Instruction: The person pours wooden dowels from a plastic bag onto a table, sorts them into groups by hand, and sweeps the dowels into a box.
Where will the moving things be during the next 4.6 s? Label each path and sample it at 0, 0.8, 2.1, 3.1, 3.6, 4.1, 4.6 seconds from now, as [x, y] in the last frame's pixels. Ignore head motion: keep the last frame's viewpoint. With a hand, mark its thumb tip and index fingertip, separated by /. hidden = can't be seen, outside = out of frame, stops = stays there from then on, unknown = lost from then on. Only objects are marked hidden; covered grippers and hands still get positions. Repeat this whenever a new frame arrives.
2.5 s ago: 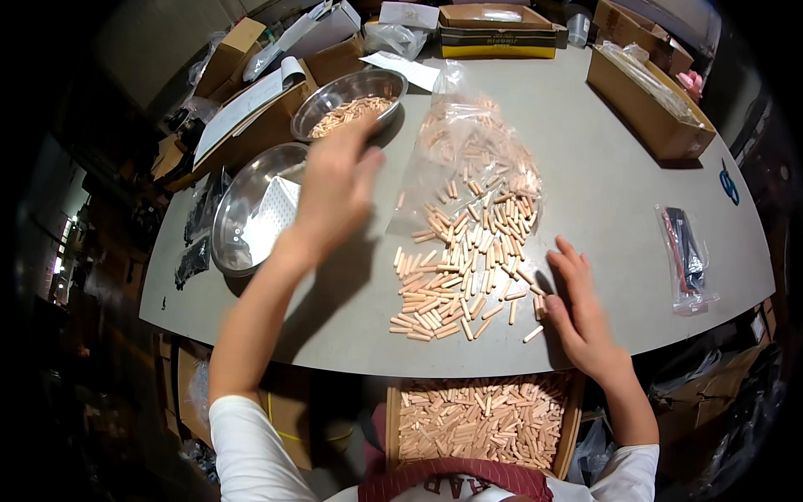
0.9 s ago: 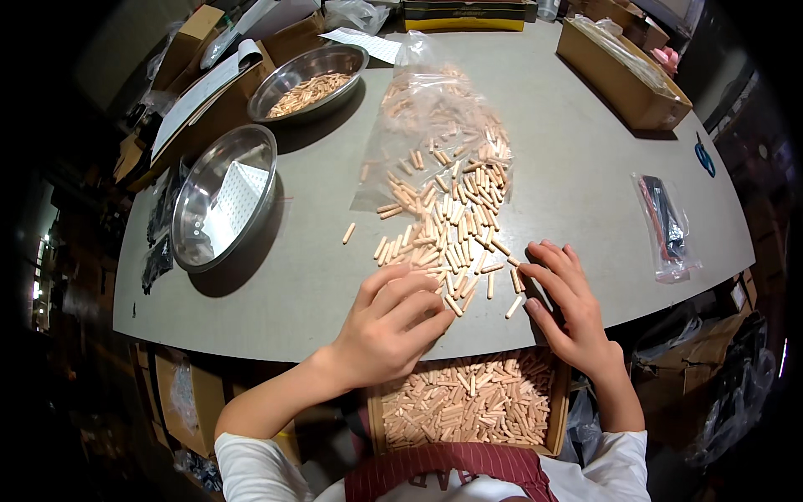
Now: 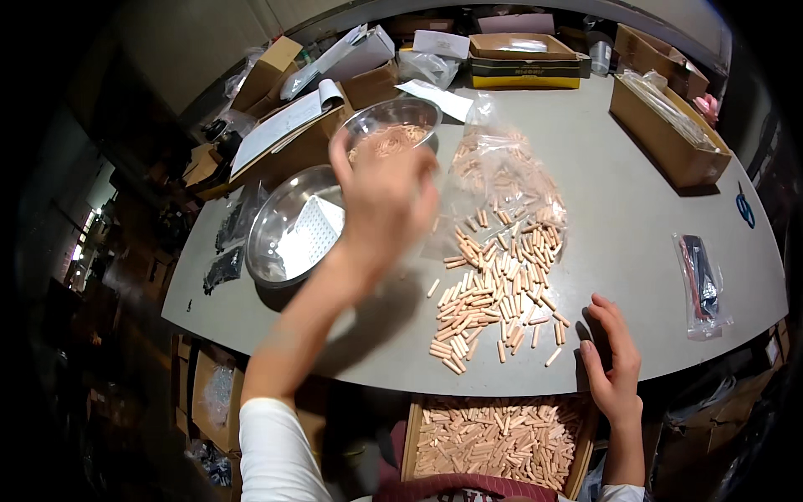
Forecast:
pile of loose wooden dowels: [496, 301] [501, 305] [509, 322] [512, 346] [502, 343] stops
left hand: [428, 186]/[431, 171] [451, 356]/[463, 301] [464, 405]/[495, 364] [472, 399]/[477, 322] [469, 407]/[469, 332] [472, 395]/[478, 368] [486, 387]/[499, 378]
right hand: [591, 346]/[594, 311] [603, 339]/[611, 300] [574, 381]/[547, 352] [582, 365]/[566, 328] [522, 416]/[522, 379] [586, 373]/[581, 342] [582, 394]/[577, 368]

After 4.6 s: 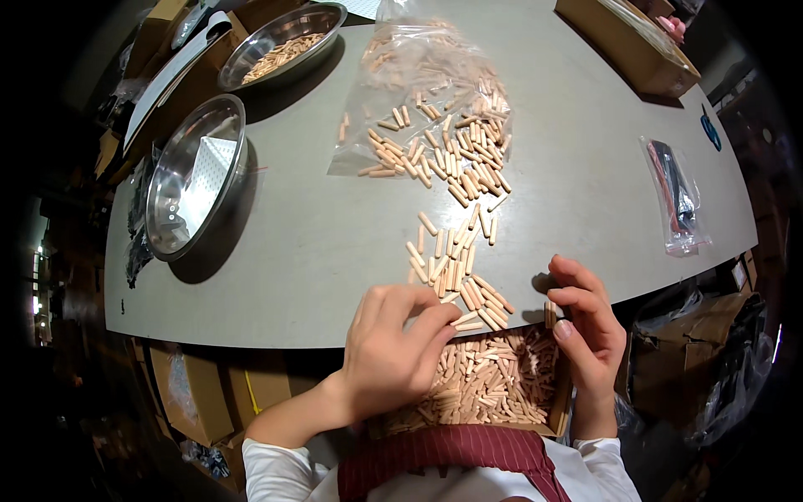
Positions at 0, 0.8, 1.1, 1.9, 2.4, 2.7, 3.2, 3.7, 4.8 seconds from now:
single wooden dowel: [452, 324] [376, 343] hidden hidden hidden hidden hidden hidden hidden
single wooden dowel: hidden hidden hidden hidden hidden hidden hidden [470, 389] [501, 404]
left hand: [440, 329]/[454, 318] [363, 332]/[359, 323] [418, 393]/[445, 391] [471, 392]/[473, 426] [324, 300]/[348, 308] [416, 374]/[424, 368] [413, 369]/[422, 358] [450, 394]/[460, 387] [492, 411]/[499, 402]
right hand: [558, 326]/[548, 296] [571, 321]/[574, 282] [547, 330]/[549, 292] [505, 405]/[494, 399] [571, 256]/[563, 234] [573, 265]/[569, 233] [573, 267]/[574, 232] [505, 393]/[500, 369] [495, 416]/[502, 411]

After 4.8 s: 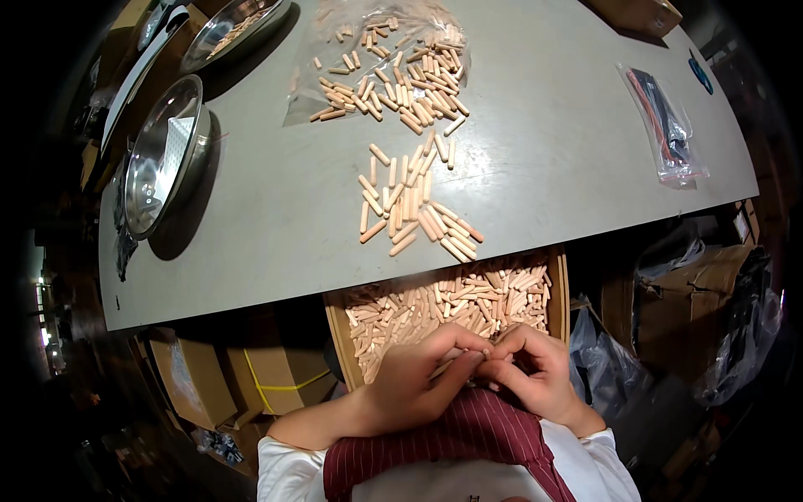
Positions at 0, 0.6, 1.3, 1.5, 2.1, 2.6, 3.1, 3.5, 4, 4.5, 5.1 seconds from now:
pile of loose wooden dowels: [414, 198] [414, 198] [414, 198] [414, 198] [414, 198] [414, 198] [414, 198] [415, 199] [407, 200] [433, 239] [444, 163]
single wooden dowel: [487, 353] [486, 362] [489, 343] [491, 332] hidden hidden hidden hidden hidden hidden hidden
left hand: [475, 360]/[483, 350] [483, 368]/[472, 364] [482, 343]/[488, 334] [480, 332]/[485, 330] [346, 202]/[345, 194] [219, 34]/[214, 32] [345, 217]/[382, 165] [385, 294]/[371, 188] [395, 277]/[362, 153] [420, 360]/[456, 274] [471, 259]/[474, 157]
right hand: [481, 366]/[489, 361] [479, 371]/[491, 363] [488, 358]/[489, 355] [489, 347]/[489, 343] [524, 244]/[512, 245] [555, 143]/[545, 128] [560, 146]/[550, 124] [569, 143]/[567, 111] [579, 134]/[583, 101] [567, 144]/[556, 123] [569, 143]/[566, 113]

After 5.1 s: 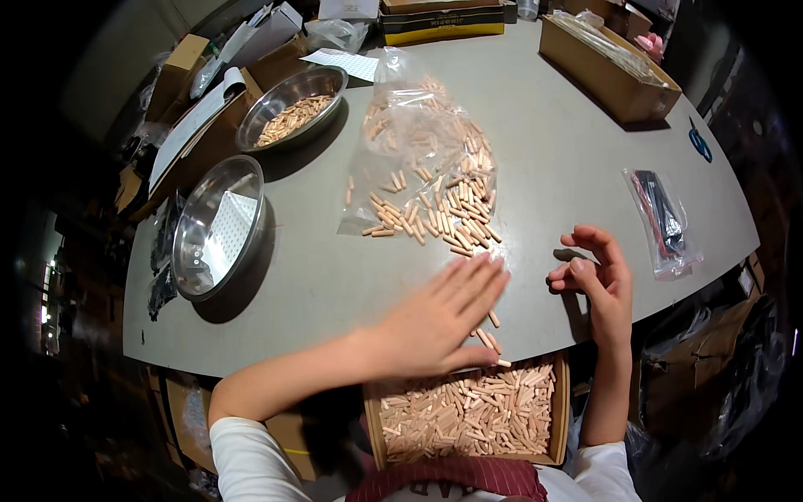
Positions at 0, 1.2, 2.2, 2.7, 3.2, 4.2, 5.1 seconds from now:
pile of loose wooden dowels: [474, 282] [465, 250] [452, 272] [455, 299] [443, 303] stops
left hand: [491, 360]/[498, 275] [488, 306]/[490, 243] [447, 322]/[420, 242] [458, 336]/[447, 262] [390, 309]/[409, 277] [374, 287]/[386, 259] [387, 319]/[388, 306]
right hand: [577, 259]/[577, 230] [565, 270]/[561, 243] [483, 302]/[497, 236] [465, 341]/[471, 262] [485, 355]/[515, 244] [556, 269]/[558, 221] [533, 295]/[523, 266]

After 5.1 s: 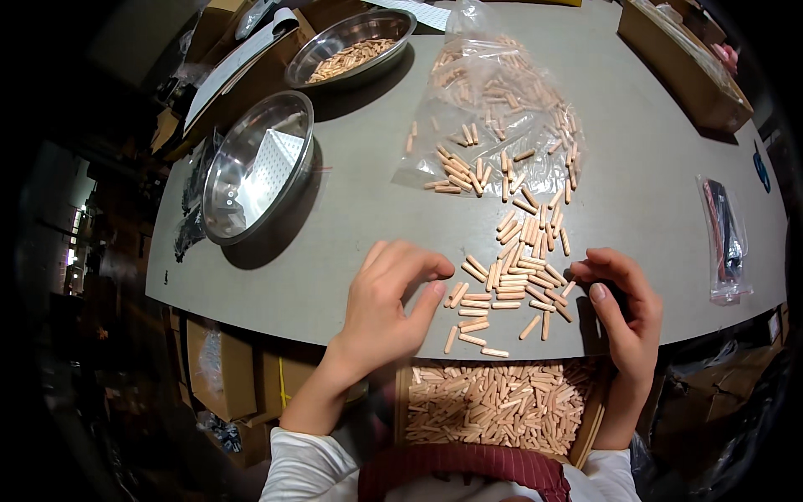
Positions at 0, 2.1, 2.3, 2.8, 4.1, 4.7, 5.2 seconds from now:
pile of loose wooden dowels: [512, 279] [512, 279] [512, 279] [512, 279] [524, 322] hidden hidden
single wooden dowel: hidden [572, 305] [572, 305] [570, 320] [647, 313] [542, 335] hidden
left hand: [438, 286]/[441, 273] [440, 365]/[427, 268] [443, 376]/[431, 278] [443, 372]/[438, 289] [548, 304]/[584, 263] [529, 328]/[516, 327] [423, 56]/[419, 59]
right hand: [597, 288]/[592, 254] [609, 320]/[596, 277] [606, 330]/[595, 296] [600, 338]/[587, 305] [655, 306]/[634, 309] [555, 340]/[552, 311] [520, 184]/[515, 138]

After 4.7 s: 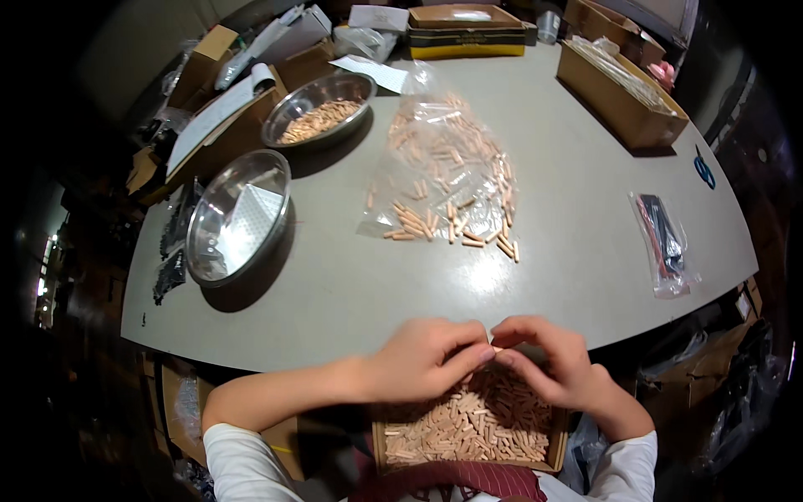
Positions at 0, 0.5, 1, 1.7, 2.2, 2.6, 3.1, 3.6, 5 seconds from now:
clear plastic bag of dowels: [439, 161] [439, 161] [442, 150] [438, 146] [435, 105] [418, 118] [419, 127] stops
pile of loose wooden dowels: hidden hidden hidden hidden hidden hidden [453, 201] [472, 250] [464, 277]
left hand: [481, 343]/[471, 345] [380, 120]/[377, 122] [436, 72]/[424, 72] [436, 73]/[413, 88] outside [402, 36]/[389, 22] [408, 273]/[391, 217] [463, 357]/[431, 279] [450, 371]/[420, 298]
right hand: [507, 352]/[499, 327] [465, 228]/[459, 188] [415, 210]/[416, 175] [421, 201]/[430, 157] [418, 207]/[419, 158] [425, 202]/[414, 171] [444, 212]/[435, 193] [465, 328]/[460, 265] [479, 371]/[487, 287]

